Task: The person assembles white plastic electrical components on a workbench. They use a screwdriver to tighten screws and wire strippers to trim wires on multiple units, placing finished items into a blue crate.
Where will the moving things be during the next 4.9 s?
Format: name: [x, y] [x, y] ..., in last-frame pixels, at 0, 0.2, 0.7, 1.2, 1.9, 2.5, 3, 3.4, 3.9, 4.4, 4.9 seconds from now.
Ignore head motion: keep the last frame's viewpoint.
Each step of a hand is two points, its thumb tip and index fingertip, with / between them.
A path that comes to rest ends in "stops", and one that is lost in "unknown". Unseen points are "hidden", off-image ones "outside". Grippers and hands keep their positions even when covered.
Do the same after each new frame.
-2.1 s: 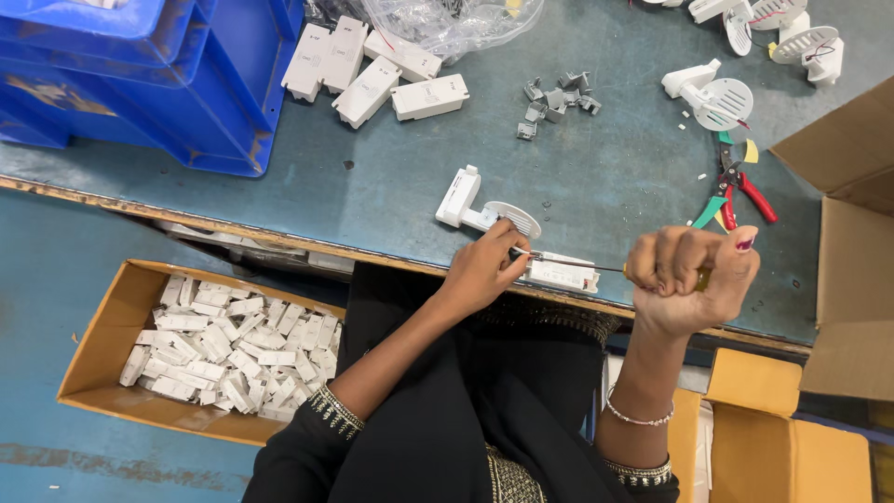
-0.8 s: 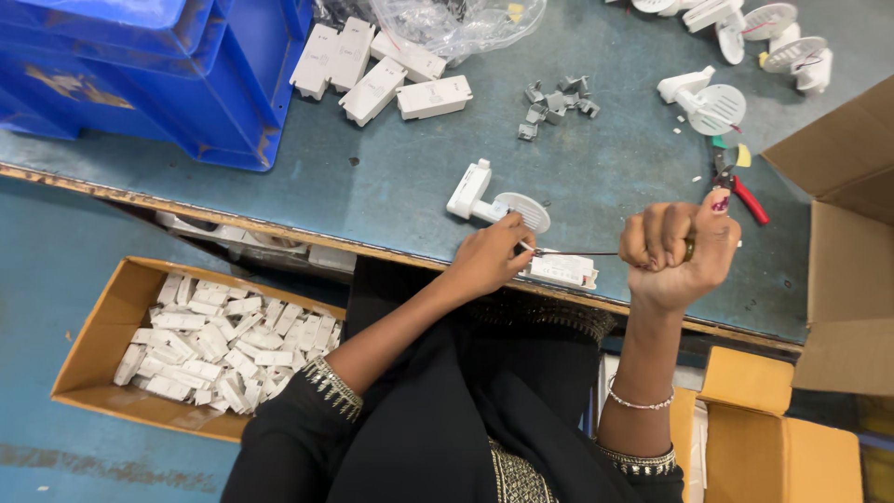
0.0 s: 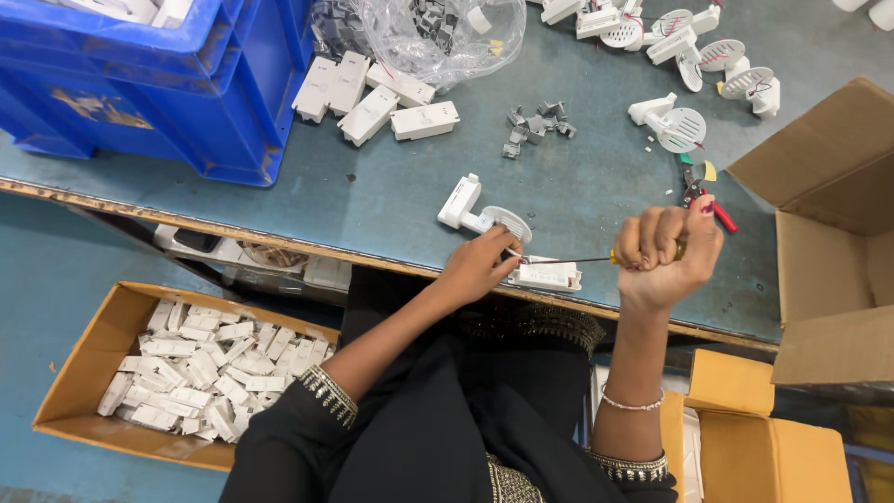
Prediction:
yellow-handled screwdriver: [603, 258] [600, 255] [593, 249] stops
left hand: [519, 260]/[516, 249] [519, 261]/[515, 251] [517, 260]/[513, 247] [528, 255]/[524, 246] [517, 270]/[519, 258] [516, 268]/[518, 267] [510, 259]/[522, 258] stops
right hand: [718, 203]/[674, 258] [708, 198]/[665, 255] [693, 186]/[661, 247] [663, 187]/[639, 247] [662, 193]/[639, 254] [658, 191]/[635, 248] [657, 192]/[635, 247] [660, 191]/[637, 250] [657, 193]/[640, 246] [673, 196]/[646, 254] [667, 193]/[643, 251]

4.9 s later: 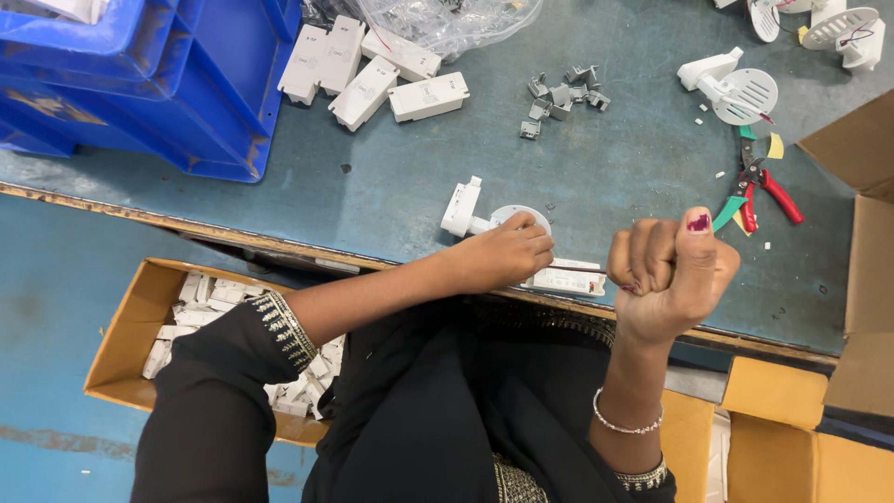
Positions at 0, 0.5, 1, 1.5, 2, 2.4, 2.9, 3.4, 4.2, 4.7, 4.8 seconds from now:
yellow-handled screwdriver: [606, 271] [676, 269] [639, 250] [653, 257] stops
white track adapter with slotted disc: [489, 219] [479, 235] [474, 241] [479, 237] [486, 235] [483, 232] stops
small grey terminal cover: [529, 129] [529, 129] [529, 129] [529, 129] [529, 129] [529, 129] [555, 152] [574, 252] [541, 263] stops
left hand: [529, 264]/[534, 261] [518, 272]/[531, 263] [512, 276]/[527, 266] [518, 268]/[527, 260] [519, 270]/[528, 262] [512, 269]/[531, 263] stops
right hand: [711, 219]/[675, 284] [838, 258]/[774, 295] [643, 278]/[657, 258] [545, 294]/[563, 261] [546, 295]/[562, 260] [535, 157]/[548, 137] [556, 158]/[577, 148] [576, 266]/[573, 231] [546, 274]/[548, 252] stops

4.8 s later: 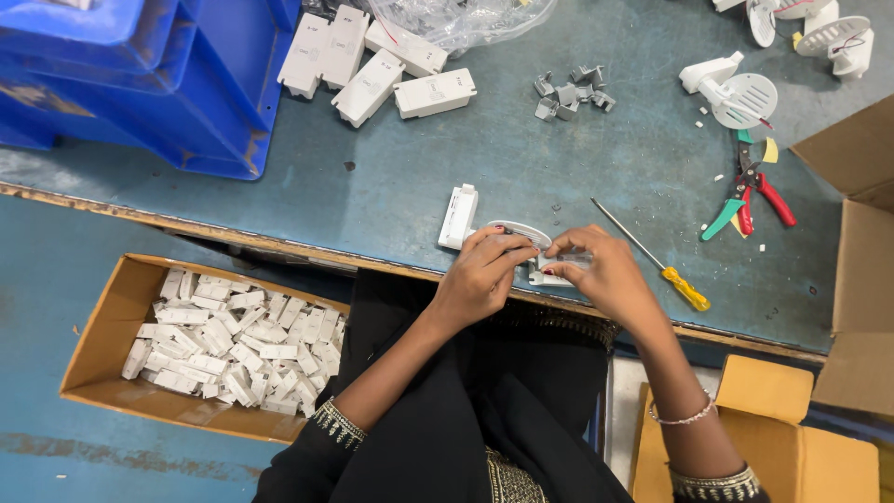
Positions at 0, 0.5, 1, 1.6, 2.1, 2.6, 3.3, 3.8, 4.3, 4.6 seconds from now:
left hand: [510, 264]/[533, 249] [511, 265]/[532, 252] [535, 271]/[541, 243] [542, 287]/[542, 262] [535, 283]/[546, 260] [531, 275]/[543, 249] unknown
right hand: [548, 271]/[551, 251] [540, 272]/[549, 254] [539, 278]/[547, 259] [544, 293]/[560, 266] [546, 291]/[560, 264] [558, 281]/[567, 257] [612, 257]/[600, 251] [598, 255]/[587, 253] stops

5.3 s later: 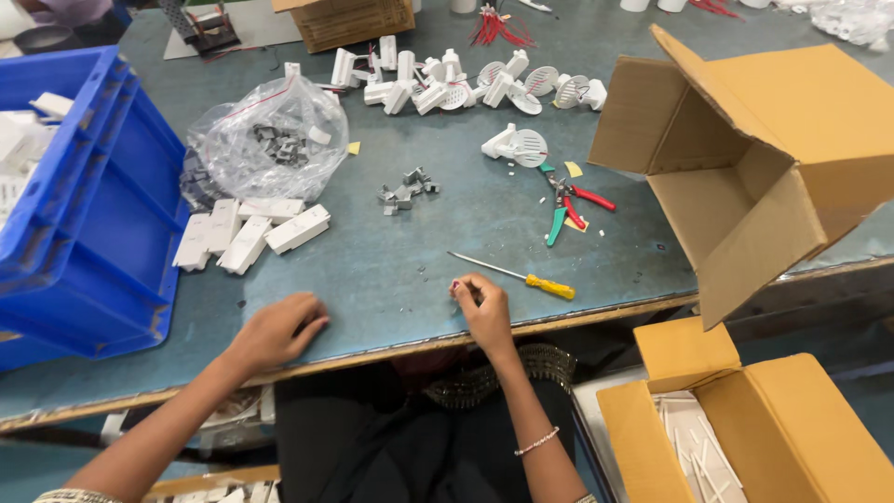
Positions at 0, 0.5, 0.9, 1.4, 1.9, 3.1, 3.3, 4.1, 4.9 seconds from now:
white track adapter with slotted disc: [514, 145] [514, 145] [514, 145] [514, 145] [514, 145] [356, 253] [341, 255] [338, 275] [331, 278]
left hand: [325, 323]/[320, 315] [322, 345]/[311, 335] [326, 349]/[317, 339] [409, 388]/[412, 381] [474, 455]/[510, 450] [353, 298]/[351, 275] [359, 295]/[356, 272] [382, 290]/[379, 285] [376, 292]/[371, 288]
right hand: [457, 284]/[453, 288] [462, 292]/[460, 300] [464, 296]/[462, 302] [458, 294]/[455, 303] [464, 282]/[459, 288] [388, 252]/[393, 249] [387, 258]/[382, 259] [396, 285]/[395, 284] [395, 293]/[391, 289]

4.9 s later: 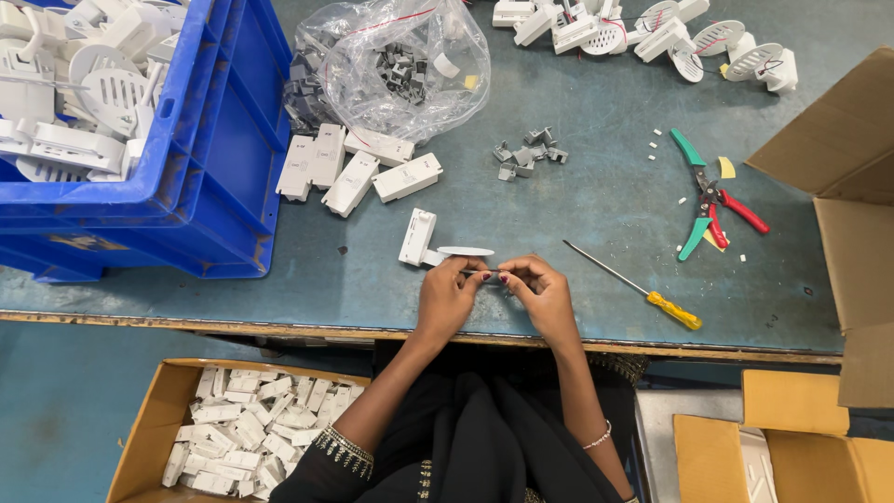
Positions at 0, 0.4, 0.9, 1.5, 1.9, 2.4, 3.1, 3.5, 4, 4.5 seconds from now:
yellow-handled screwdriver: [634, 286] [634, 286] [634, 286] [634, 286] [634, 286] [634, 286] [686, 280] [722, 308] [636, 312] [608, 314]
white track adapter with slotted disc: [440, 249] [441, 249] [433, 243] [424, 242] [423, 249] [443, 266] [449, 271] stops
white rectangular driver box: [407, 177] [407, 177] [407, 177] [435, 182] [558, 299] [541, 311] stops
left hand: [488, 275]/[482, 268] [488, 276]/[487, 273] [480, 264]/[477, 265] [472, 258]/[472, 261] [472, 269]/[472, 268] [494, 291]/[493, 287] [505, 298]/[502, 294] [508, 300]/[504, 298] stops
right hand: [506, 277]/[501, 271] [508, 280]/[504, 275] [507, 257]/[500, 258] [452, 192]/[461, 172] [594, 278]/[587, 302] [547, 307]/[558, 296] [760, 306]/[765, 302] [872, 313]/[788, 327] [769, 290]/[696, 332] [754, 309]/[677, 340]

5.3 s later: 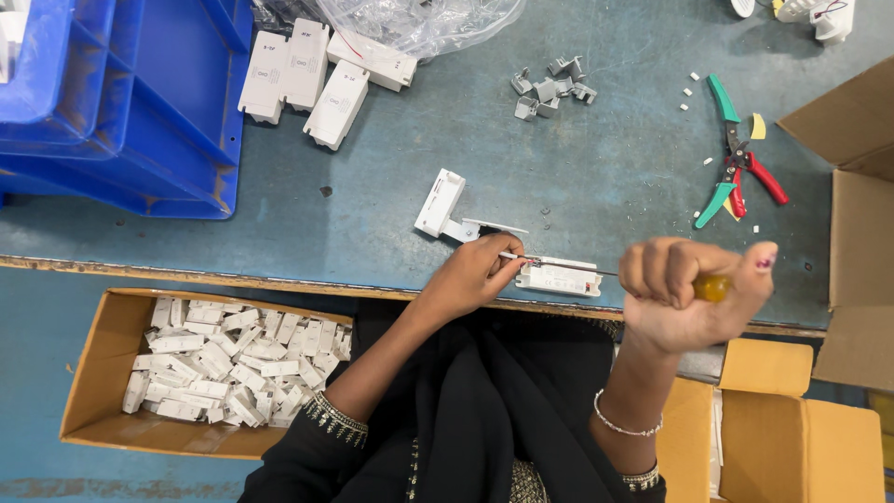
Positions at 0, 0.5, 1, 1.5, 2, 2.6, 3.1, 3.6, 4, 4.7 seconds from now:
yellow-handled screwdriver: [622, 275] [622, 270] [617, 273] [633, 281] [629, 279] [601, 270] [599, 273] stops
white track adapter with slotted disc: [462, 221] [469, 215] [480, 207] [479, 208] [479, 211] [475, 217] [475, 214] [477, 212] [474, 215] [480, 203]
left hand: [524, 262]/[517, 258] [525, 265]/[520, 253] [529, 261]/[522, 251] [526, 265]/[521, 255] [529, 265]/[529, 255] [526, 266]/[526, 254] [523, 279]/[525, 265] [519, 277]/[526, 269] [507, 267]/[524, 252] [529, 259]/[528, 253]
right hand: [783, 262]/[689, 310] [757, 246]/[684, 298] [753, 243]/[680, 296] [786, 257]/[706, 304] [785, 260]/[702, 307] [729, 245]/[671, 297] [717, 249]/[668, 302] [717, 251]/[667, 304] [717, 263]/[666, 308] [713, 263]/[661, 309]

